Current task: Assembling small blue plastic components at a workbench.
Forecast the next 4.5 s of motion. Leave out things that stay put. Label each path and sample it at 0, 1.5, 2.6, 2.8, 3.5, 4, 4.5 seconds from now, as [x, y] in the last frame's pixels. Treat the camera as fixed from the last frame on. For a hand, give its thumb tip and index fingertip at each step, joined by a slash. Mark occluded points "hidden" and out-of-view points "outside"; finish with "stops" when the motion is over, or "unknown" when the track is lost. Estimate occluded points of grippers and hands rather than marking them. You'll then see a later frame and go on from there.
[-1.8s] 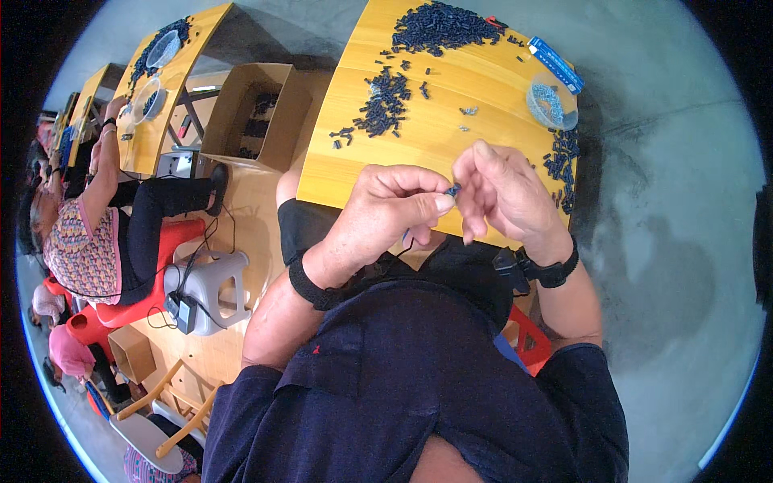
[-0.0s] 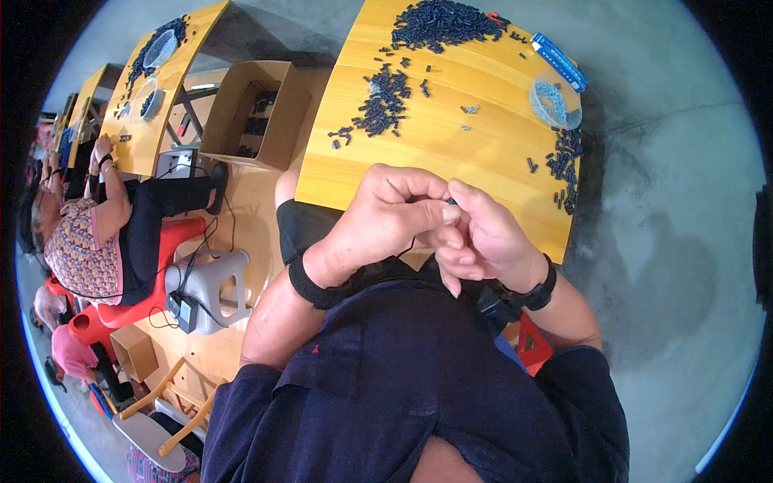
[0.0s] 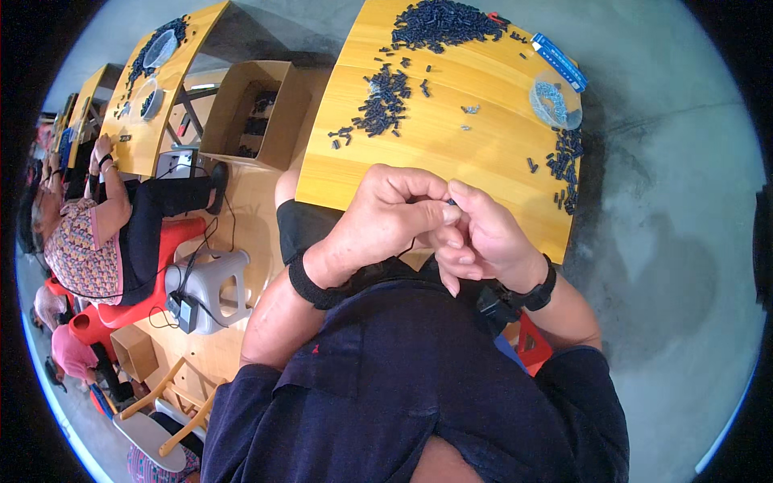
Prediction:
small dark blue plastic housing: hidden hidden [428, 91] [430, 97] [416, 184] [410, 181] [398, 182]
left hand: [451, 208]/[460, 211] [473, 240]/[481, 211] outside [442, 204]/[451, 195] [415, 185]/[411, 189] [405, 180]/[409, 183] [394, 183]/[396, 187]
right hand: [454, 176]/[463, 238] [484, 167]/[497, 185] [428, 98]/[438, 98] [431, 102]/[434, 105] [420, 188]/[417, 189] [477, 147]/[474, 149] [468, 124]/[471, 126]

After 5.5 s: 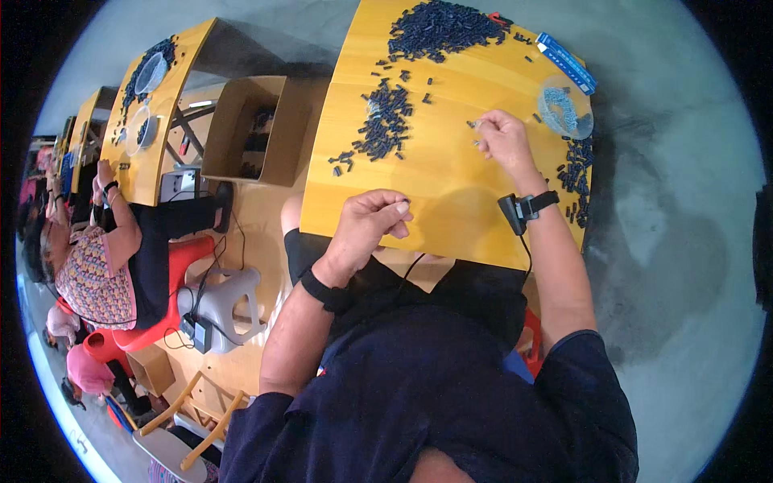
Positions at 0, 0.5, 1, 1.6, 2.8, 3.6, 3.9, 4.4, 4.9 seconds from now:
small dark blue plastic housing: [407, 202] [427, 200] [433, 209] [435, 216] [447, 236] [447, 235] [447, 234] [449, 232] [448, 221]
tiny light blue insert: [477, 124] [469, 147] [452, 192] [460, 206] [455, 239] [452, 236] [452, 237] [451, 228] [450, 219]
left hand: [403, 206]/[406, 205] [420, 209]/[428, 199] [429, 216]/[437, 208] [430, 226]/[437, 215] [444, 244]/[448, 237] [445, 241]/[448, 236] [446, 243]/[449, 238] [447, 239]/[450, 235] [445, 229]/[449, 223]
right hand: [480, 124]/[479, 127] [482, 138]/[475, 136] [466, 188]/[456, 186] [473, 206]/[460, 198] [470, 238]/[456, 237] [462, 240]/[456, 237] [464, 242]/[460, 237] [467, 240]/[464, 238] [464, 223]/[460, 219]

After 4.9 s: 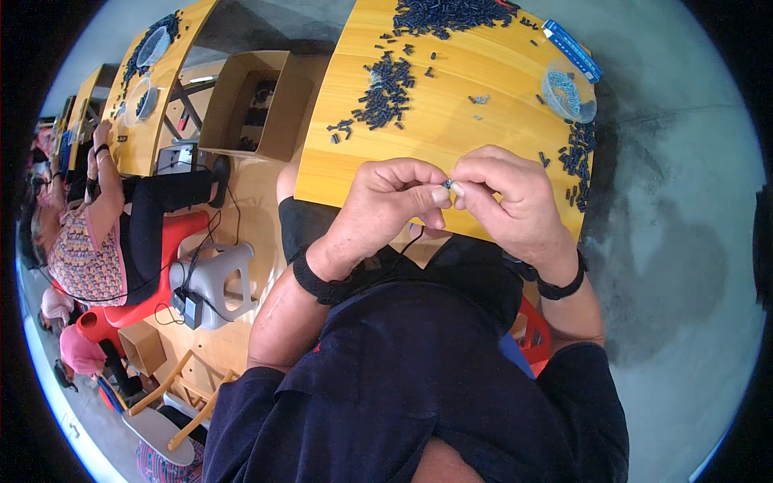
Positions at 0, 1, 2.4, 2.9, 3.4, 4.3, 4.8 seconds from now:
small dark blue plastic housing: [447, 185] [423, 183] [413, 182] [420, 177] [437, 183] [437, 188] [442, 192]
tiny light blue insert: [449, 182] [424, 181] [414, 180] [421, 176] [438, 181] hidden hidden
small dark blue plastic cap: hidden hidden hidden hidden [453, 173] [444, 184] [447, 191]
left hand: [444, 192]/[448, 188] [422, 191]/[427, 189] [411, 188]/[416, 184] [415, 183]/[420, 179] [432, 190]/[438, 183] [434, 194]/[439, 189] [440, 200]/[445, 198]
right hand: [463, 186]/[460, 180] [437, 139]/[433, 140] [419, 124]/[415, 119] [440, 127]/[440, 129] [464, 172]/[460, 166] [455, 184]/[449, 182] [460, 187]/[450, 185]

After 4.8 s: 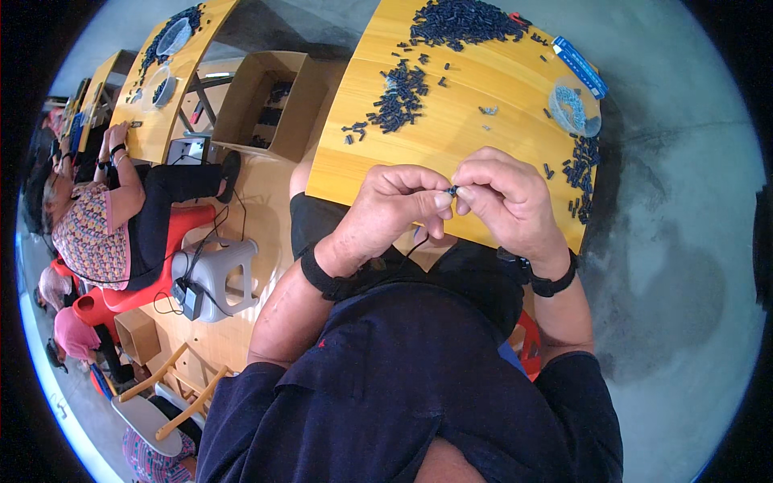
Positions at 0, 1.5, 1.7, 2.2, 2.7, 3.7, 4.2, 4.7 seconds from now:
small dark blue plastic housing: [451, 192] hidden hidden hidden [386, 178] [425, 177] [425, 181] [427, 185]
small dark blue plastic cap: hidden hidden hidden hidden [418, 119] [435, 172] [430, 179] [430, 183]
left hand: [449, 199]/[453, 198] [370, 94]/[377, 98] [376, 135]/[383, 139] [373, 181]/[377, 184] [382, 179]/[387, 182] [420, 184]/[426, 179] [420, 188]/[426, 185] [426, 189]/[431, 186]
right hand: [468, 187]/[459, 184] [481, 174]/[479, 176] [479, 172]/[477, 175] [423, 129]/[429, 127] [421, 124]/[423, 123] [448, 175]/[441, 169] [441, 182]/[438, 177] [442, 182]/[440, 181]

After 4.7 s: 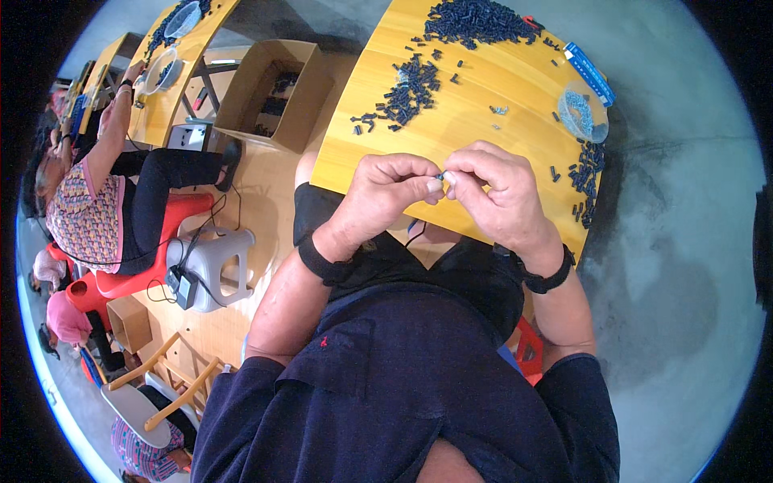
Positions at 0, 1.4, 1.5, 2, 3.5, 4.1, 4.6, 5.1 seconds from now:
small dark blue plastic housing: [438, 178] [466, 175] [466, 176] [462, 178] [465, 204] [466, 202] [468, 201] [462, 207]
small dark blue plastic cap: [443, 175] [472, 174] [472, 175] [469, 178] hidden hidden [471, 198] hidden
left hand: [438, 182]/[442, 180] [463, 186]/[465, 173] [464, 187]/[465, 175] [461, 192]/[468, 184] [471, 219]/[479, 211] [463, 223]/[469, 219] [465, 217]/[463, 211] [465, 217]/[477, 211]
right hand: [456, 175]/[454, 174] [483, 165]/[474, 168] [485, 165]/[476, 169] [486, 169]/[473, 172] [465, 194]/[470, 233] [459, 191]/[460, 229] [478, 170]/[471, 221] [462, 183]/[464, 225]

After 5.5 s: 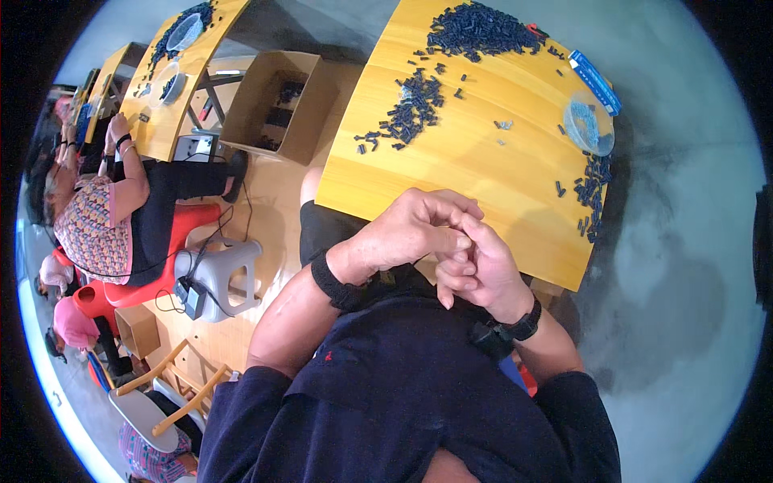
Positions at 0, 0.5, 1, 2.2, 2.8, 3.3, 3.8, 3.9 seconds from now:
small dark blue plastic piece: [464, 77] [464, 77] [464, 77] [464, 77] [464, 77] [468, 98] [473, 122] [471, 130]
left hand: [464, 243]/[474, 237] [465, 235]/[475, 220] [348, 156]/[347, 147] [362, 162]/[352, 163] [443, 178]/[434, 177] [446, 180]/[438, 177] [434, 176]/[435, 166] [427, 168]/[431, 159]
right hand: [470, 208]/[464, 246] [473, 210]/[464, 243] [518, 189]/[524, 202] [533, 174]/[541, 182] [478, 90]/[483, 84] [470, 77]/[471, 78] [486, 123]/[476, 120] [484, 131]/[475, 128]

